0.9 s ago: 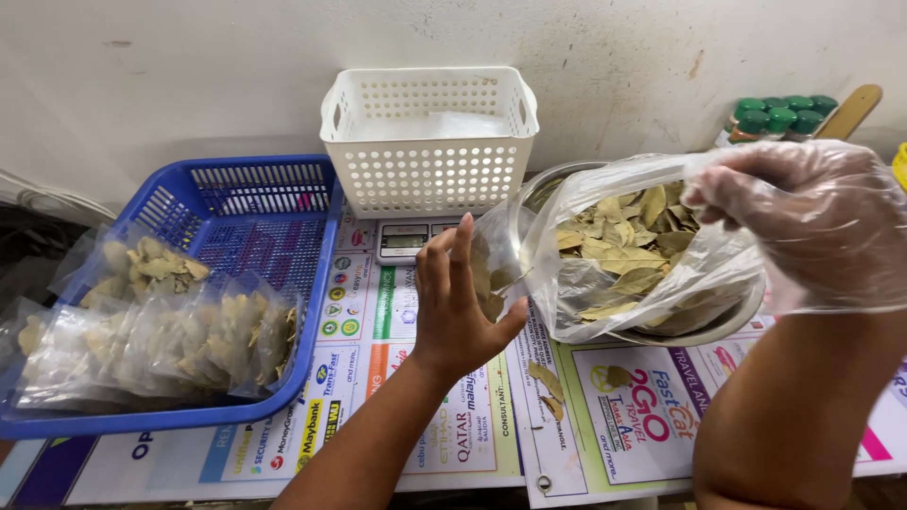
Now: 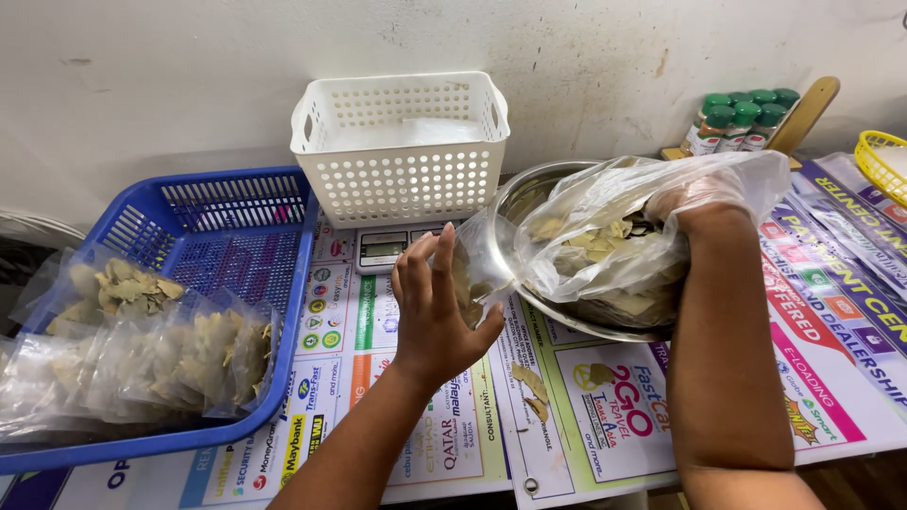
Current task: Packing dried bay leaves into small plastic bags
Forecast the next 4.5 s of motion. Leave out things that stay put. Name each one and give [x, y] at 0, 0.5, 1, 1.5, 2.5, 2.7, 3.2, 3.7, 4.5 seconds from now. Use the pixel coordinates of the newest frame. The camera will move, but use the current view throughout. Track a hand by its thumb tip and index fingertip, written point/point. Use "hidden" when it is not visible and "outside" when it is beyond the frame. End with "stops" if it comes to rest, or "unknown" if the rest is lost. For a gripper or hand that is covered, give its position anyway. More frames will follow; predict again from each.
small clear plastic bag of bay leaves: [480, 265] [480, 267] [480, 273] [485, 276] [460, 266] [466, 270] [482, 274] [491, 284] [470, 282]
bunch of dried bay leaves: hidden [626, 212] [608, 217] [558, 192] [508, 232] [512, 239] [504, 266] [494, 270] hidden
left hand: [494, 307]/[449, 227] [500, 303]/[450, 233] [505, 308]/[452, 234] [518, 320]/[449, 240] [500, 304]/[408, 227] [500, 305]/[415, 229] [497, 314]/[432, 231] [509, 323]/[450, 235] [486, 338]/[473, 231]
right hand: [619, 181]/[605, 174] [635, 198]/[631, 194] [629, 223]/[614, 203] [578, 192]/[590, 156] [520, 239]/[533, 215] [522, 248]/[532, 222] [503, 252]/[498, 221] [498, 248]/[506, 237] [494, 265]/[500, 265]

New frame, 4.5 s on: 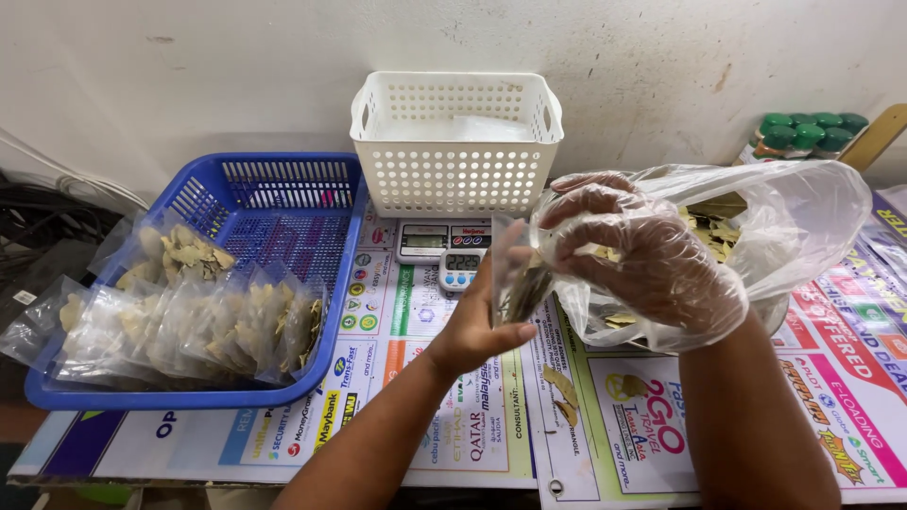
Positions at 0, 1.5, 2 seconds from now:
single dried bay leaf: hidden [704, 218] [579, 256]
left hand: [535, 331]/[526, 228] [553, 319]/[503, 233] [559, 321]/[505, 230]
right hand: [550, 261]/[556, 261] [740, 217]/[730, 205] [603, 260]/[593, 248]

